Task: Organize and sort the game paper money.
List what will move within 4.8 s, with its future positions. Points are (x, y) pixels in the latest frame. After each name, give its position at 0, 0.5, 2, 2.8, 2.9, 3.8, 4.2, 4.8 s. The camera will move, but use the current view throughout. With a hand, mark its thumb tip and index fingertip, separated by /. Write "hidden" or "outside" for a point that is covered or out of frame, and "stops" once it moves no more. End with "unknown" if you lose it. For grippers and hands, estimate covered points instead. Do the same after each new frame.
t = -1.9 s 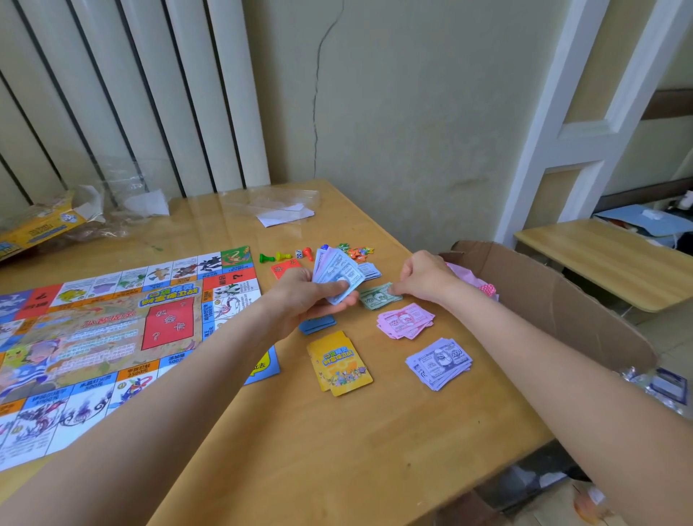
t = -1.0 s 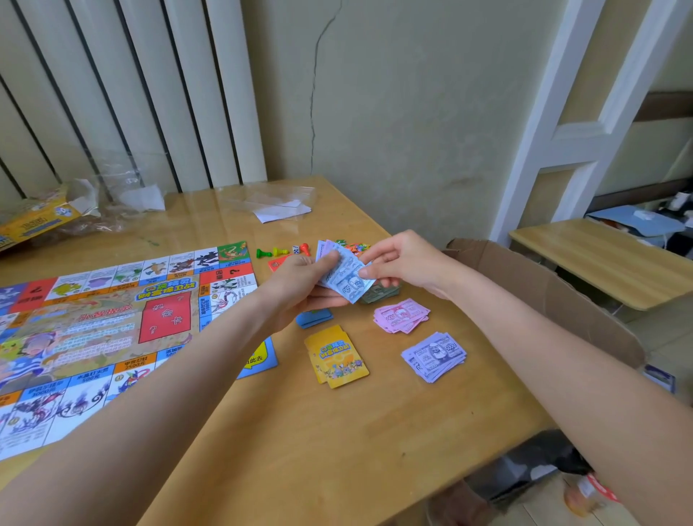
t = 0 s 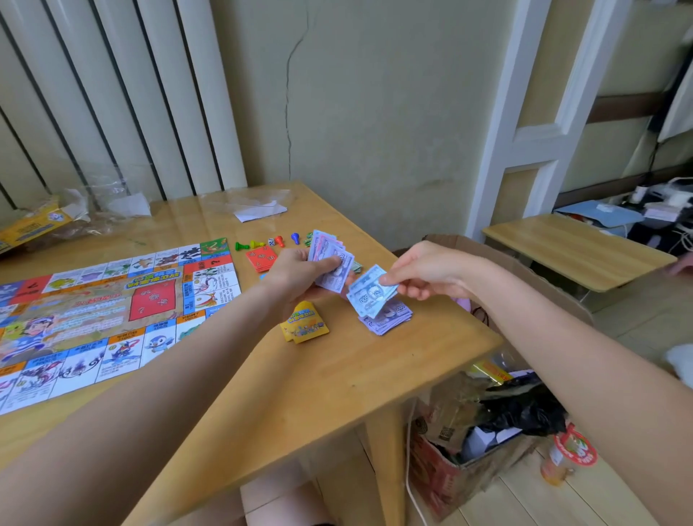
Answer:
bunch of mixed play money: (329, 260) (293, 248) (306, 246) (330, 265) (321, 250) (294, 243) (303, 243) (335, 273)
blue play banknote: (371, 291) (359, 248) hidden hidden hidden hidden hidden hidden
purple play banknote: (335, 267) (299, 254) (325, 259) (371, 318) (371, 318) (371, 318) (371, 318) hidden
blue play banknote: hidden hidden (306, 261) (338, 276) (332, 261) (326, 252) stops
purple play banknote: hidden hidden hidden hidden hidden (295, 245) (314, 258) (384, 322)
pink play banknote: hidden hidden hidden hidden hidden hidden (304, 237) (339, 278)
left hand: (339, 262)/(341, 265) (301, 248)/(305, 248) (316, 253)/(319, 258) (339, 268)/(333, 271) (333, 255)/(327, 260) (300, 244)/(306, 247) (310, 249)/(314, 252) (343, 279)/(343, 278)
right hand: (381, 289)/(388, 289) (368, 246)/(375, 249) (336, 260)/(331, 255) (365, 276)/(372, 275) (349, 252)/(354, 261) (306, 230)/(316, 235) (324, 259)/(322, 249) (373, 308)/(385, 293)

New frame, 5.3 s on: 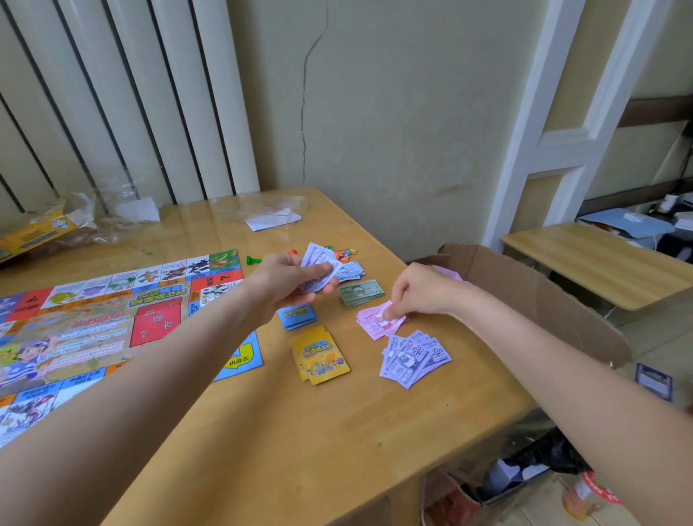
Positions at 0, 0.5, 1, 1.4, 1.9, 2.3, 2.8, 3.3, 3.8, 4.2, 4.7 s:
bunch of mixed play money: (319, 267) (354, 287) (382, 312) (377, 300) (362, 289) (360, 300) (333, 277) (327, 271) hidden hidden hidden
purple play banknote: (321, 268) (357, 289) (391, 343) (389, 333) (402, 338) (421, 363) stops
blue play banknote: hidden hidden hidden (376, 289) (358, 277) (354, 288) (356, 250) (351, 267) stops
left hand: (333, 265)/(334, 272) (371, 301)/(367, 303) (393, 331)/(390, 328) (384, 314)/(384, 312) (367, 301)/(367, 293) (365, 314)/(361, 304) (330, 276)/(328, 271) (328, 270)/(326, 268) (357, 284)/(348, 279) (367, 287)/(349, 287) (361, 299)/(354, 281)
right hand: (382, 319)/(399, 315) (364, 293)/(367, 287) (401, 339)/(413, 336) (399, 327)/(406, 327) (415, 338)/(426, 341) (413, 336)/(442, 333) (362, 247)/(370, 242) (343, 252)/(351, 247) (362, 275)/(369, 276) (364, 289)/(374, 280) (367, 290)/(369, 284)

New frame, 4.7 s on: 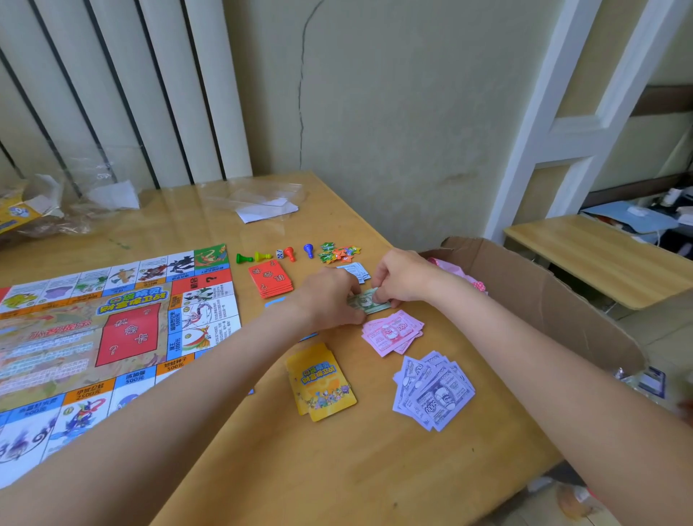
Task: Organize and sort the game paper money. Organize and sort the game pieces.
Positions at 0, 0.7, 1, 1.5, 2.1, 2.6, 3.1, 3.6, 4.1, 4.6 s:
stack of purple play money: (433, 390) (433, 390) (433, 390) (433, 390) (433, 390) (433, 390) (433, 391) (441, 378) (428, 366) (416, 363)
left hand: (368, 309)/(358, 287) (335, 283)/(330, 278) (333, 285)/(327, 274) (350, 278)/(338, 275) (408, 348)/(380, 334) (383, 337)/(369, 329) (418, 377)/(398, 367) (436, 388)/(416, 360) (413, 384)/(412, 375) (413, 387)/(408, 370)
right hand: (374, 298)/(375, 291) (357, 282)/(341, 267) (358, 282)/(343, 265) (379, 279)/(373, 264) (407, 340)/(386, 321) (405, 335)/(383, 314) (439, 381)/(404, 360) (434, 387)/(418, 358) (449, 385)/(421, 356) (441, 387)/(415, 349)

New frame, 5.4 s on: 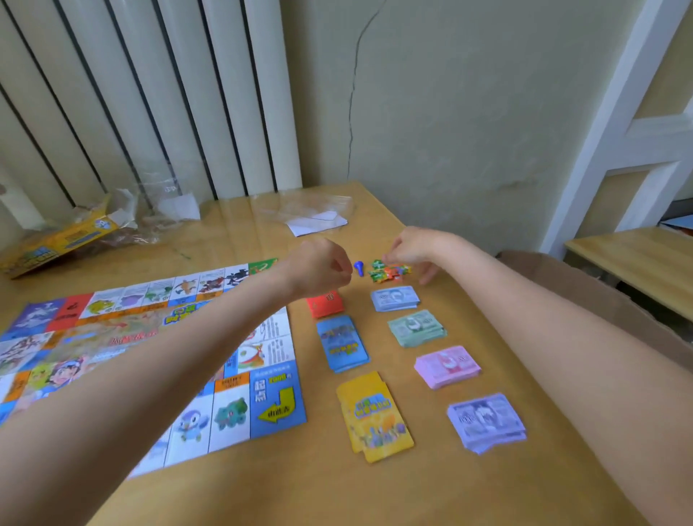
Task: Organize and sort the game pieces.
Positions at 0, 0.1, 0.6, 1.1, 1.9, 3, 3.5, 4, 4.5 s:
purple star token: hidden hidden hidden (378, 264) (375, 260) (393, 250) hidden hidden hidden
green star token: hidden hidden hidden hidden (381, 268) (377, 239) (369, 230) stops
left hand: (342, 271)/(346, 275) (341, 263)/(347, 269) (372, 264)/(367, 254) (371, 267)/(366, 260) (374, 264)/(375, 259) (371, 252)/(374, 249) (380, 270)/(372, 263) (369, 273)/(364, 266) (372, 277)/(361, 266)
right hand: (378, 264)/(393, 260) (369, 261)/(383, 260) (371, 267)/(368, 261) (371, 258)/(381, 253) (379, 246)/(378, 244) (389, 240)/(391, 242) (376, 262)/(387, 257) (387, 276)/(383, 268) (366, 275)/(365, 265)

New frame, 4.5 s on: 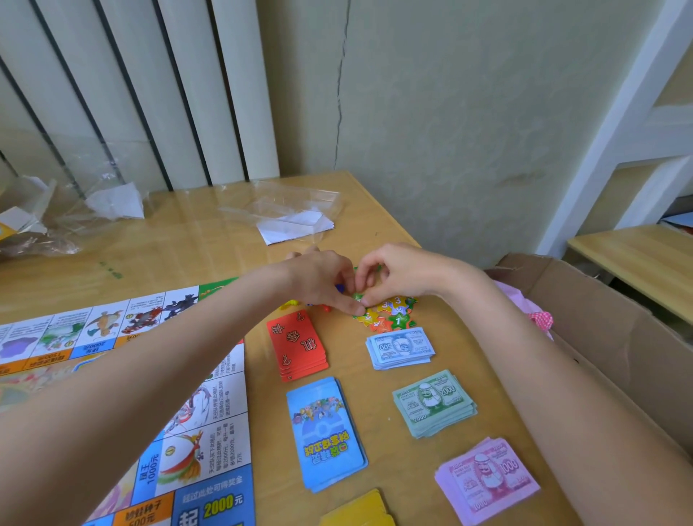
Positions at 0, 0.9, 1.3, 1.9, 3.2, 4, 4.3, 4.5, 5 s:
green star token: (361, 310) (361, 310) (361, 310) (361, 294) hidden hidden hidden hidden (350, 274)
yellow star token: hidden (385, 304) (385, 304) (385, 304) (403, 274) (388, 274) stops
yellow star token: hidden (369, 316) (369, 316) (369, 316) (368, 297) (380, 293) (377, 285) (376, 281) (380, 273)
left hand: (368, 309)/(352, 291) (362, 296)/(348, 288) (370, 295)/(352, 285) (360, 300)/(355, 290) (366, 300)/(361, 289) (381, 298)/(372, 290) (376, 284)/(371, 280) (374, 277)/(369, 274) (356, 244)/(365, 246)
right hand: (360, 306)/(358, 293) (389, 249)/(369, 257) (378, 250)/(363, 252) (386, 297)/(385, 288) (398, 284)/(387, 279) (398, 278)/(394, 276) (398, 273)/(387, 273) (397, 270)/(384, 273) (410, 240)/(392, 246)

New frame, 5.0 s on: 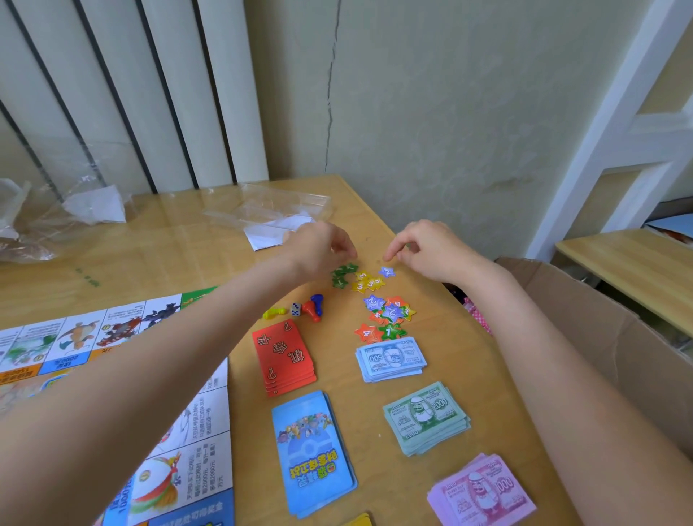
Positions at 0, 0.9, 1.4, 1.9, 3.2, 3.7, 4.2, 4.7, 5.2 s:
purple star token: (393, 312) (393, 312) (393, 312) (386, 304) hidden (391, 267) stops
purple star token: (375, 303) (375, 303) (372, 305) (363, 296) (359, 268) (352, 261) (342, 262) (337, 273) (372, 236)
green star token: hidden hidden hidden (368, 299) (351, 253) (392, 247) (345, 269) stops
left hand: (346, 250)/(354, 252) (370, 276)/(376, 272) (370, 308)/(373, 295) (368, 308)/(368, 294) (362, 267)/(353, 264) (346, 254)/(350, 254) (332, 258)/(340, 257) (327, 259)/(336, 256) (352, 237)/(357, 228)
right hand: (400, 247)/(383, 253) (389, 257)/(386, 257) (383, 295)/(380, 292) (387, 320)/(384, 307) (360, 255)/(360, 256) (408, 247)/(404, 252) (392, 262)/(389, 255) (393, 255)/(385, 260) (366, 241)/(370, 235)

